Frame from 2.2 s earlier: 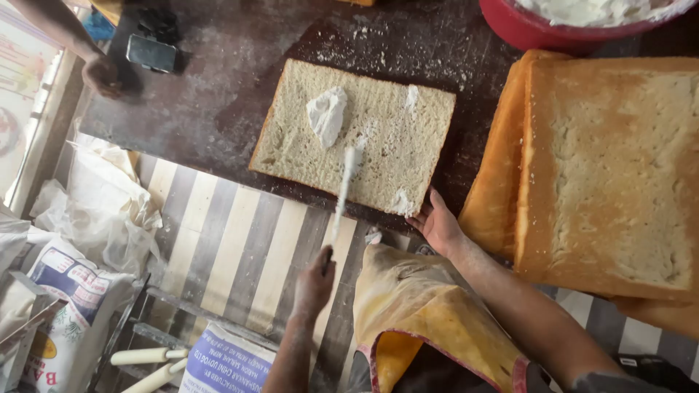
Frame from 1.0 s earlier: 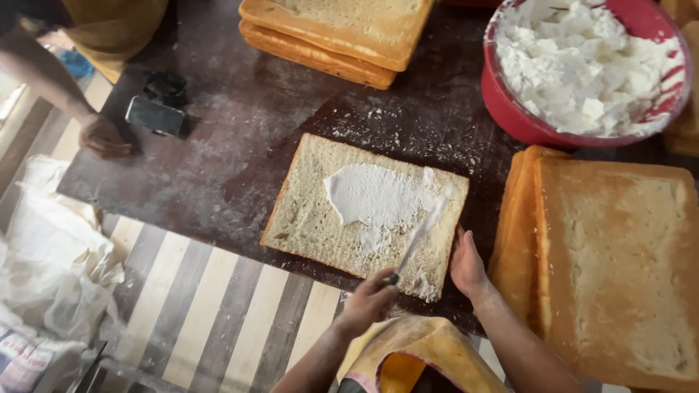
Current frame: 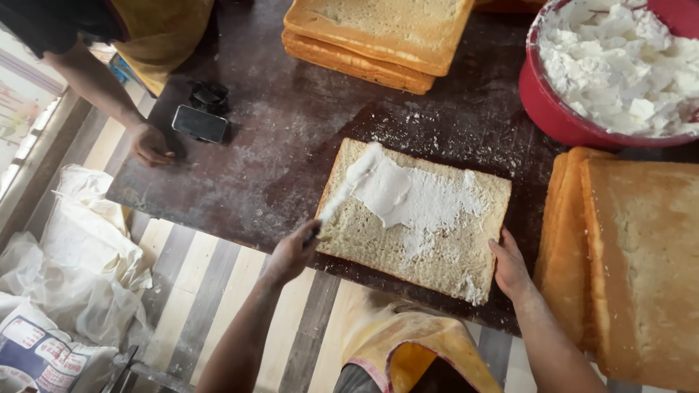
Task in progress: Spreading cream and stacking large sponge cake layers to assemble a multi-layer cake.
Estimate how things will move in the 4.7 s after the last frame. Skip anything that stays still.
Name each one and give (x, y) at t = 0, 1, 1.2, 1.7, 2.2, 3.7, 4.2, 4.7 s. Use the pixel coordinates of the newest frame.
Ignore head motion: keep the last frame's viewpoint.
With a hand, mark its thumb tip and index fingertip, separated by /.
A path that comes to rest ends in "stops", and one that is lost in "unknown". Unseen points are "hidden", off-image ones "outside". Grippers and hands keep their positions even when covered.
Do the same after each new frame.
long icing spatula with black handle: (340, 195) (438, 219) (463, 225) (414, 225) (425, 240) (354, 228) (314, 171) (354, 237)
left hand: (316, 240)/(318, 223) (430, 270)/(427, 250) (457, 275)/(452, 253) (415, 275)/(408, 258) (420, 290)/(412, 271) (315, 273)/(331, 248) (281, 205)/(300, 185) (332, 280)/(339, 260)
right hand: (490, 241)/(493, 223) (516, 200)/(505, 196) (524, 193)/(497, 188) (501, 198)/(484, 193) (491, 226)/(488, 202) (492, 226)/(498, 211) (496, 224)/(511, 210) (501, 221)/(508, 207)

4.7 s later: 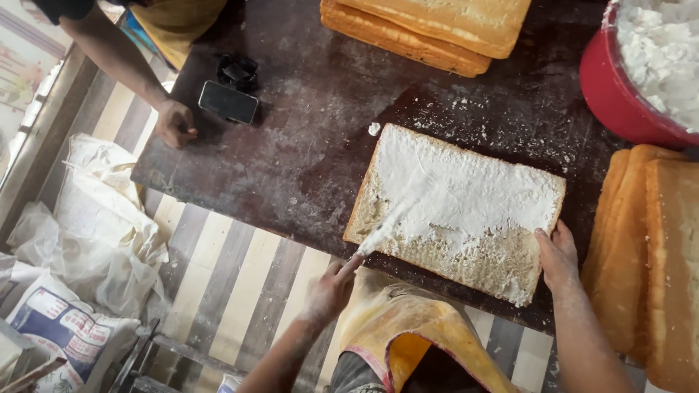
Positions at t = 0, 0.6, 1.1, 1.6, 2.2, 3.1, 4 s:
long icing spatula with black handle: (380, 235) (344, 216) (331, 162) (366, 235) (315, 267) (400, 275) (487, 297)
left hand: (354, 278)/(362, 258) (310, 268)/(323, 241) (323, 231)/(316, 209) (337, 267)/(348, 251) (269, 326)/(280, 304) (387, 305)/(386, 281) (450, 339)/(451, 321)
right hand: (537, 230)/(546, 215) (533, 228)/(547, 213) (534, 229)/(548, 215) (530, 237)/(545, 220) (532, 244)/(551, 226) (527, 251)/(532, 237) (529, 278)/(530, 259)

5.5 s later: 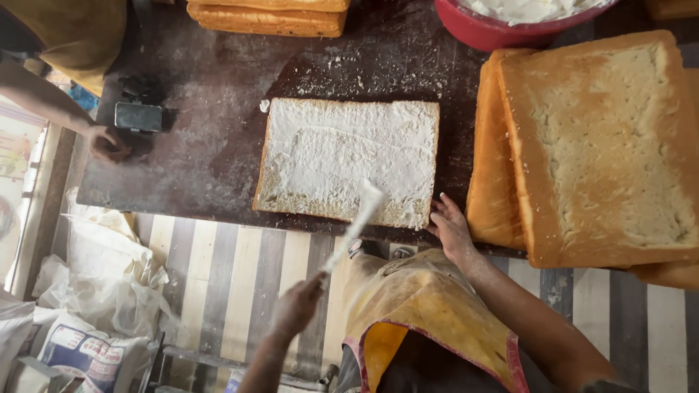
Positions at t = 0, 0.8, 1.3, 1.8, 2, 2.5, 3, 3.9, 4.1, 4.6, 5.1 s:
long icing spatula with black handle: (348, 238) (382, 244) (408, 214) (320, 235) (364, 243) (289, 235) (273, 196) (251, 181) (219, 144) (225, 185) (226, 206)
left hand: (321, 288)/(323, 274) (359, 297)/(361, 281) (386, 258)/(387, 245) (313, 287)/(311, 273) (342, 293)/(341, 276) (281, 284)/(283, 267) (256, 259)/(261, 233) (235, 212)/(241, 199) (220, 202)/(212, 186) (243, 238)/(231, 227) (245, 252)/(235, 244)
right hand: (434, 214)/(442, 194) (463, 198)/(445, 193) (455, 198)/(443, 191) (451, 196)/(442, 189) (452, 194)/(442, 187) (451, 192)/(442, 185) (438, 204)/(448, 186) (453, 207)/(467, 188) (459, 196)/(468, 183) (301, 115)/(271, 108) (275, 94)/(258, 93)

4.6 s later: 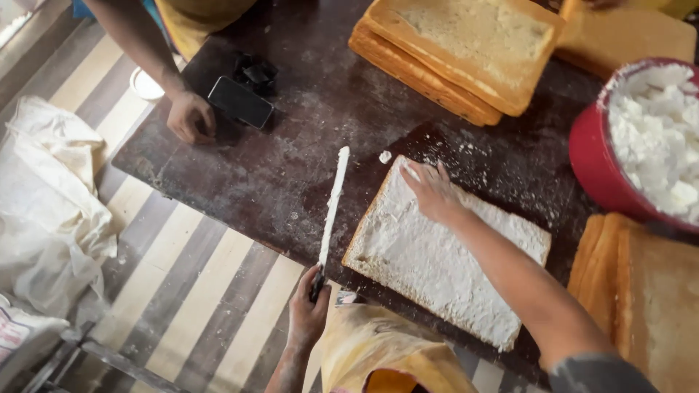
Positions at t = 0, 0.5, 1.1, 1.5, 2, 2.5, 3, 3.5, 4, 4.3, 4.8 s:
long icing spatula with black handle: (330, 222) (308, 237) (302, 234) (310, 242) (310, 253) (302, 253) (313, 246) (320, 247) (371, 253) (396, 264) (389, 277)
left hand: (327, 287)/(316, 268) (315, 299)/(303, 283) (313, 296)/(301, 278) (319, 307)/(308, 289) (320, 318)/(308, 297) (314, 317)/(302, 299) (320, 310)/(309, 291) (327, 314)/(317, 298) (347, 325)/(344, 305) (366, 336)/(366, 319) (360, 346)/(362, 322)
right hand: (432, 190)/(402, 168) (411, 156)/(388, 144) (423, 151)/(420, 157) (465, 214)/(462, 213) (426, 181)/(413, 169) (413, 159)/(397, 143) (406, 171)/(377, 161) (404, 163)/(381, 154) (433, 324)/(444, 288) (453, 350)/(459, 320) (480, 375)/(479, 346)

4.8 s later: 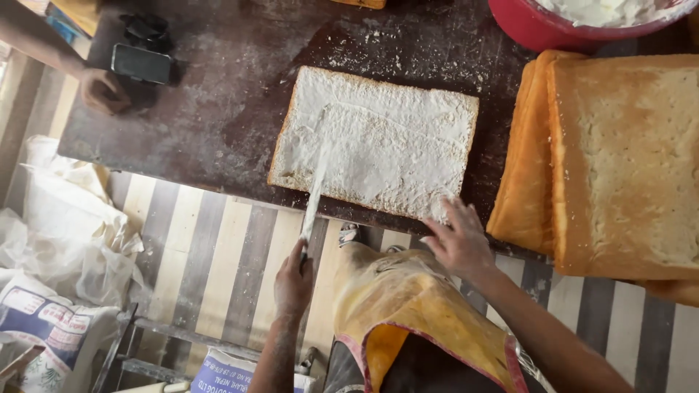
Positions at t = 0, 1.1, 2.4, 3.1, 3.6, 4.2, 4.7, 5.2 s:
long icing spatula with black handle: (317, 191) (438, 207) (308, 217) (265, 117) (352, 156) (343, 133) (358, 148) (447, 158)
left hand: (308, 259)/(302, 238) (415, 253)/(414, 234) (290, 261)/(293, 245) (236, 155)/(250, 137) (344, 205)/(345, 187) (337, 179)/(334, 159) (355, 191)/(350, 174) (430, 202)/(430, 183)
right hand: (426, 248)/(423, 223) (458, 224)/(473, 191) (463, 216)/(478, 193) (463, 220)/(477, 204) (455, 211)/(467, 192) (447, 210)/(465, 192) (462, 175)/(479, 159) (466, 171)/(480, 148)

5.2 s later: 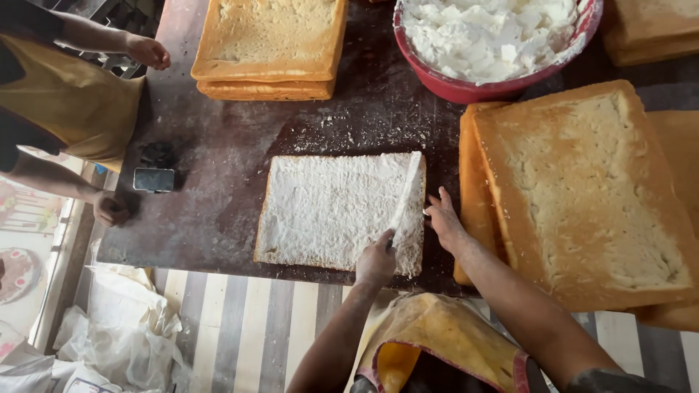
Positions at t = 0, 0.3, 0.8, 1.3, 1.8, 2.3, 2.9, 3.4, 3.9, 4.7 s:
long icing spatula with black handle: (402, 203) (387, 215) (367, 248) (310, 273) (250, 284) (221, 259) (241, 188) (350, 228) (345, 254) (357, 149)
left hand: (391, 248)/(391, 229) (379, 256)/(379, 240) (361, 294)/(360, 278) (315, 316)/(309, 303) (247, 333)/(249, 311) (227, 306)/(223, 288) (226, 228)/(228, 212) (322, 262)/(329, 247) (305, 287)/(316, 281) (327, 209)/(330, 187)
right hand: (428, 211)/(442, 187) (436, 227)/(450, 201) (458, 247)/(459, 225) (446, 242)/(445, 220) (426, 229)/(423, 209) (391, 223)/(390, 203) (387, 241)/(392, 220) (399, 262)/(408, 245) (390, 265)/(402, 247) (520, 251)/(519, 241)

